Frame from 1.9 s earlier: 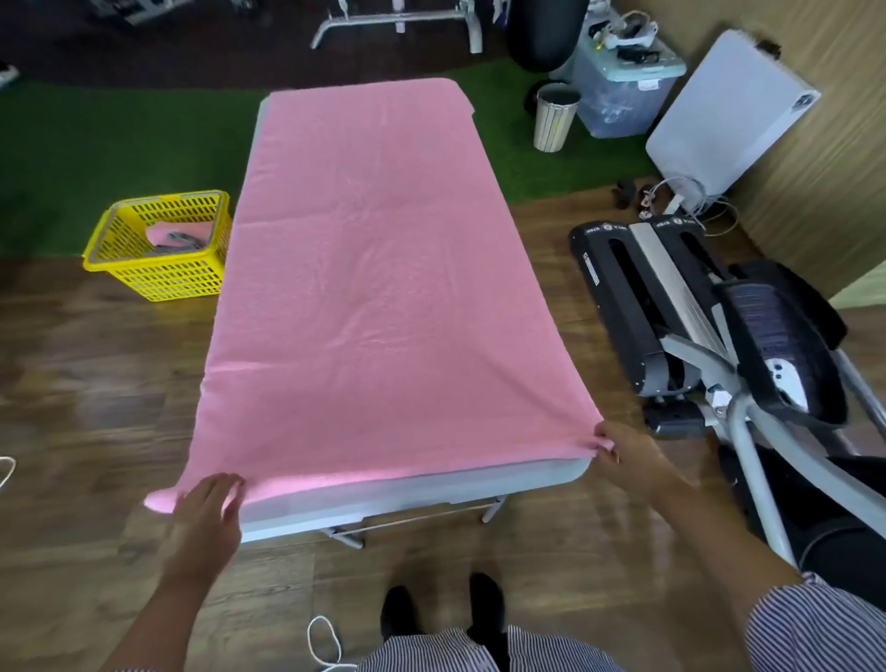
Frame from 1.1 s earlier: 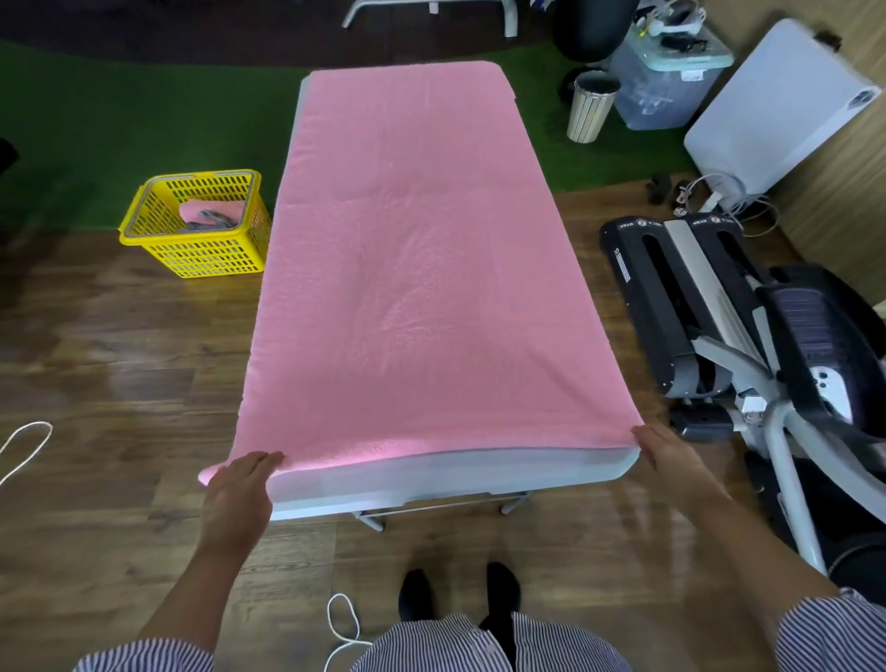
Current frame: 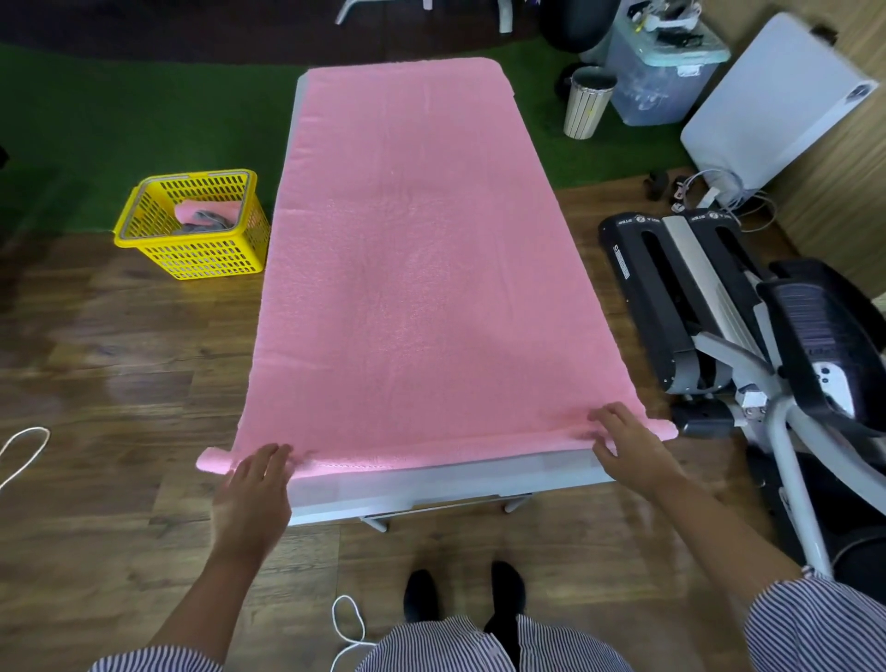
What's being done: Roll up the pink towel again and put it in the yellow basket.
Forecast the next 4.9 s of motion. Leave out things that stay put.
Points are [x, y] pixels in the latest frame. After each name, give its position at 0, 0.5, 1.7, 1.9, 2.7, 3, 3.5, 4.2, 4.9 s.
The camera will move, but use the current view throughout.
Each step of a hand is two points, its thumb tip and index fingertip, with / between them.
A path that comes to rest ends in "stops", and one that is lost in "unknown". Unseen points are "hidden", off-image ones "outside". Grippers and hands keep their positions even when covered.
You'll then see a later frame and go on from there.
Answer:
left hand: [271, 478]/[282, 457] [270, 468]/[284, 458] [279, 458]/[289, 446] [295, 463]/[296, 451] [286, 466]/[288, 451] [284, 463]/[283, 468] [301, 466]/[301, 460] [300, 455]/[299, 449] [284, 455]/[291, 438]
right hand: [598, 440]/[590, 426] [603, 443]/[593, 431] [614, 432]/[594, 419] [603, 436]/[590, 412] [616, 441]/[603, 419] [606, 436]/[602, 435] [608, 437]/[595, 417] [612, 434]/[592, 414] [610, 421]/[591, 410]

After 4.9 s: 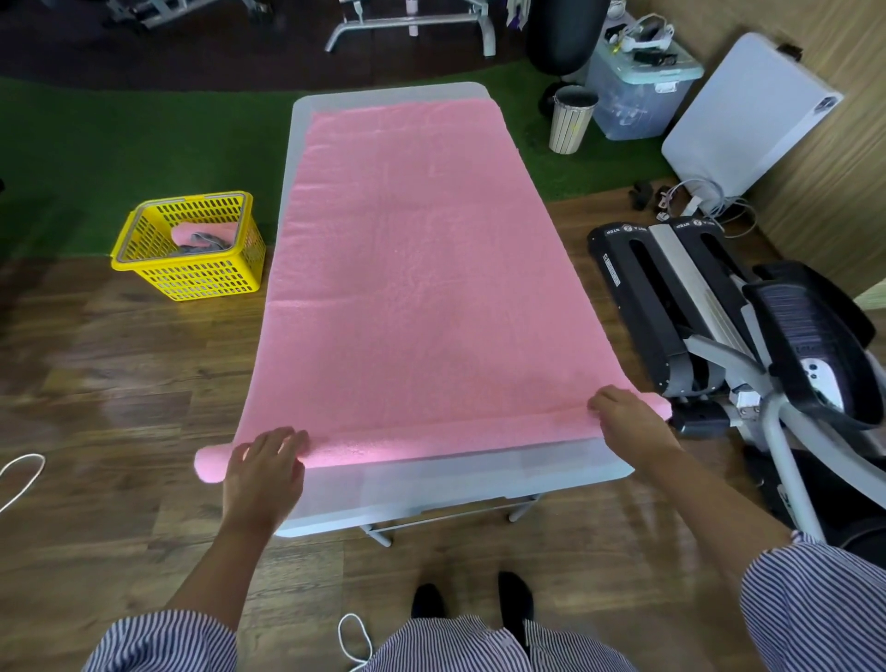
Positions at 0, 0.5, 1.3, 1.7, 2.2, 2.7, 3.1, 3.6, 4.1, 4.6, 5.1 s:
large pink towel: [418, 302] [419, 311] [417, 311] [420, 303] [418, 306] [424, 318] [421, 309] [423, 324] [424, 317] [426, 320] [413, 332]
left hand: [293, 465]/[300, 448] [314, 466]/[309, 474] [307, 461]/[310, 454] [323, 469]/[325, 446] [321, 452]/[323, 444] [330, 453]/[330, 460] [330, 454]/[327, 443] [317, 458]/[317, 455] [319, 470]/[323, 451] [310, 461]/[307, 436] [229, 495]/[248, 464]
right hand: [609, 420]/[591, 410] [595, 427]/[596, 428] [588, 428]/[584, 418] [584, 428]/[575, 405] [589, 407]/[579, 398] [589, 418]/[583, 411] [595, 415]/[586, 406] [599, 421]/[586, 405] [598, 426]/[588, 404] [611, 419]/[606, 408] [574, 433]/[555, 408]

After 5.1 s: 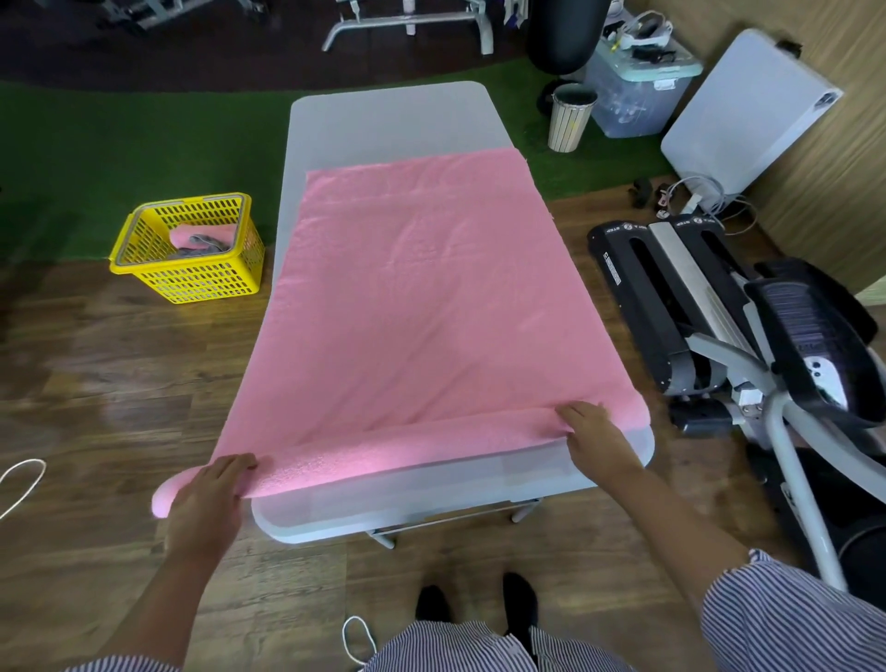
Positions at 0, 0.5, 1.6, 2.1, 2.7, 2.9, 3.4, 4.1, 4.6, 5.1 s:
large pink towel: [415, 335] [424, 334] [427, 329] [429, 334] [435, 335] [434, 330] [435, 341] [435, 350] [436, 349] [428, 358]
left hand: [232, 502]/[251, 471] [263, 474]/[283, 445] [321, 480]/[322, 447] [327, 458]/[328, 441] [321, 451]/[322, 427] [329, 469]/[327, 431] [328, 448]/[324, 431] [320, 450]/[328, 435] [305, 470]/[309, 444] [275, 463]/[290, 457]
right hand: [579, 436]/[559, 410] [606, 432]/[596, 411] [590, 435]/[583, 406] [596, 416]/[587, 400] [595, 415]/[589, 396] [589, 418]/[584, 395] [592, 415]/[588, 397] [603, 417]/[592, 398] [621, 435]/[608, 399] [602, 433]/[577, 400]

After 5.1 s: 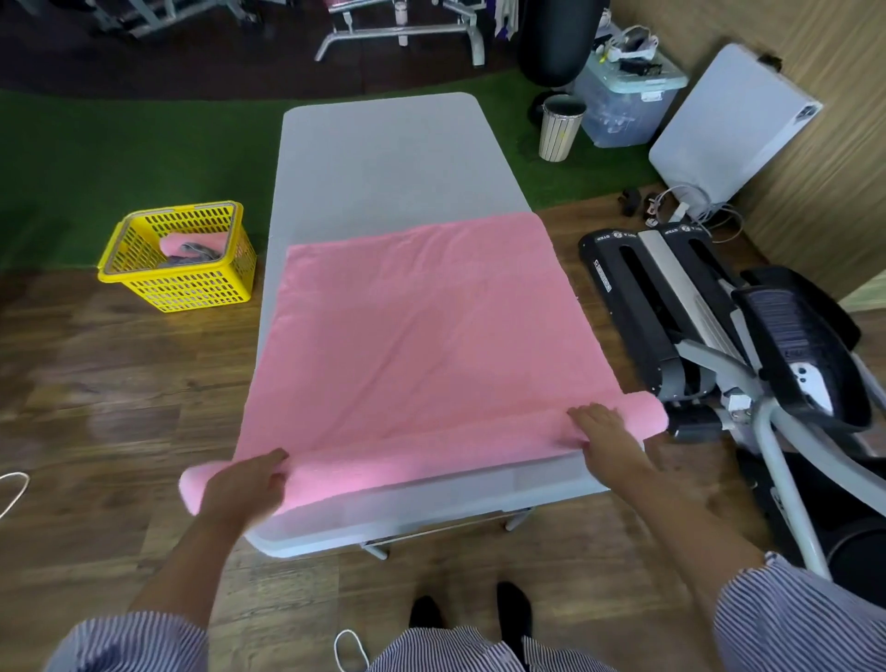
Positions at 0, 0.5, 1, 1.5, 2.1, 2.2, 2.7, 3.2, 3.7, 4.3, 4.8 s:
large pink towel: [419, 367] [432, 378] [437, 375] [412, 375] [403, 379] [405, 380] [409, 375] [397, 378] stops
left hand: [265, 475]/[280, 469] [315, 468]/[328, 479] [311, 472]/[297, 463] [243, 458]/[227, 464] [215, 492]/[220, 489] [217, 495]/[229, 489] [226, 484]/[231, 481] [242, 518]/[236, 488] [239, 494]/[224, 495] [210, 495]/[206, 498] [213, 506]/[211, 512]
right hand: [592, 441]/[567, 408] [619, 448]/[600, 415] [462, 498]/[459, 453] [266, 523]/[282, 485] [284, 526]/[278, 471] [269, 526]/[269, 471] [267, 492]/[264, 472] [266, 495]/[266, 477] [272, 521]/[265, 475] [281, 521]/[279, 467] [278, 517]/[282, 467]

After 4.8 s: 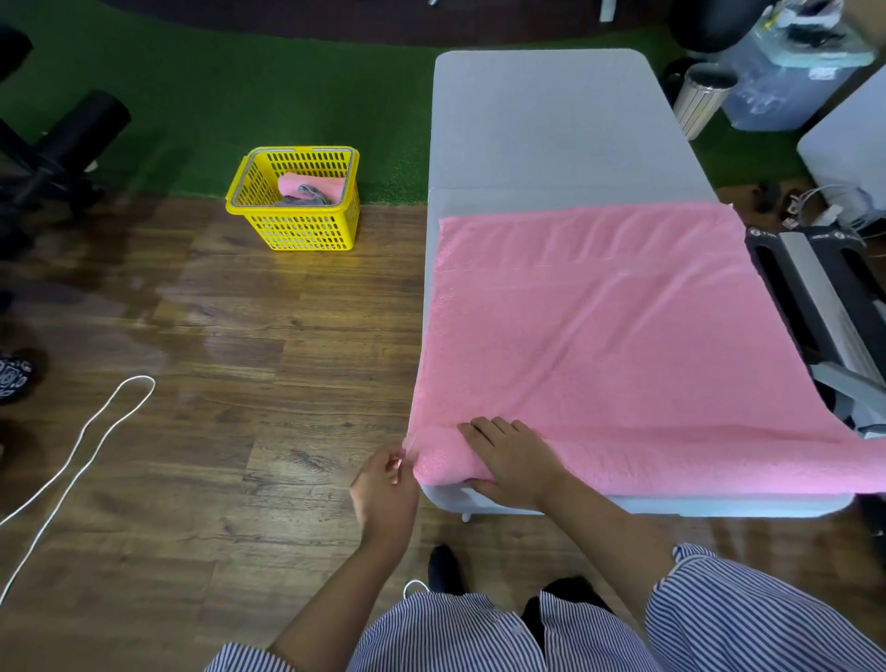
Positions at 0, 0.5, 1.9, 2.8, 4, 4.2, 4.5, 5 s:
large pink towel: [616, 358] [617, 363] [641, 364] [638, 365] [629, 360] [629, 359] [632, 365] [628, 377]
left hand: [409, 452]/[408, 458] [406, 467]/[405, 472] [508, 478]/[499, 446] [492, 475]/[478, 444] [507, 467]/[494, 428] [502, 468]/[493, 426] [509, 441]/[499, 409] [505, 446]/[503, 418]
right hand: [467, 475]/[466, 427] [474, 479]/[471, 437] [677, 466]/[665, 438] [854, 484]/[836, 449] [826, 458]/[817, 428] [833, 464]/[818, 432] [830, 440]/[815, 417] [809, 457]/[786, 423]

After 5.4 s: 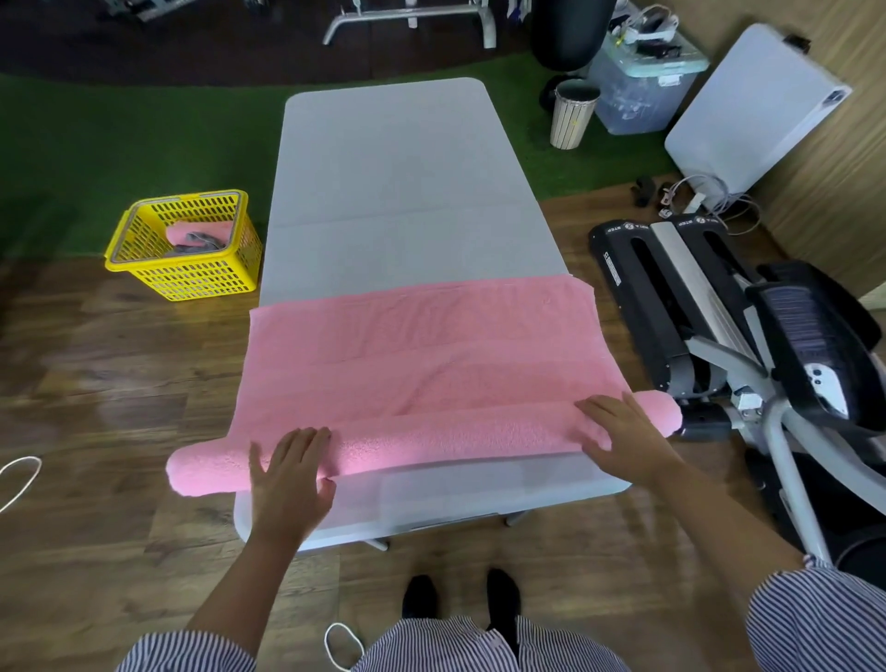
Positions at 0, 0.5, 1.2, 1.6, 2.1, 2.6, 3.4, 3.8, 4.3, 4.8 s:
large pink towel: [426, 384] [424, 392] [423, 392] [430, 413] [429, 402] [427, 415] [431, 430] [433, 415] [431, 421] [423, 417]
left hand: [326, 486]/[323, 443] [328, 464]/[333, 436] [335, 460]/[335, 430] [346, 459]/[344, 441] [326, 479]/[331, 430] [339, 469]/[335, 430] [338, 486]/[335, 451] [319, 447]/[315, 423] [233, 480]/[285, 414] [270, 413]/[308, 377]
right hand: [588, 444]/[579, 408] [588, 417]/[569, 393] [579, 411]/[562, 386] [567, 423]/[563, 399] [563, 425]/[556, 392] [569, 408]/[559, 384] [561, 437]/[557, 409] [572, 399]/[562, 379] [558, 401]/[553, 380] [491, 351]/[506, 332]

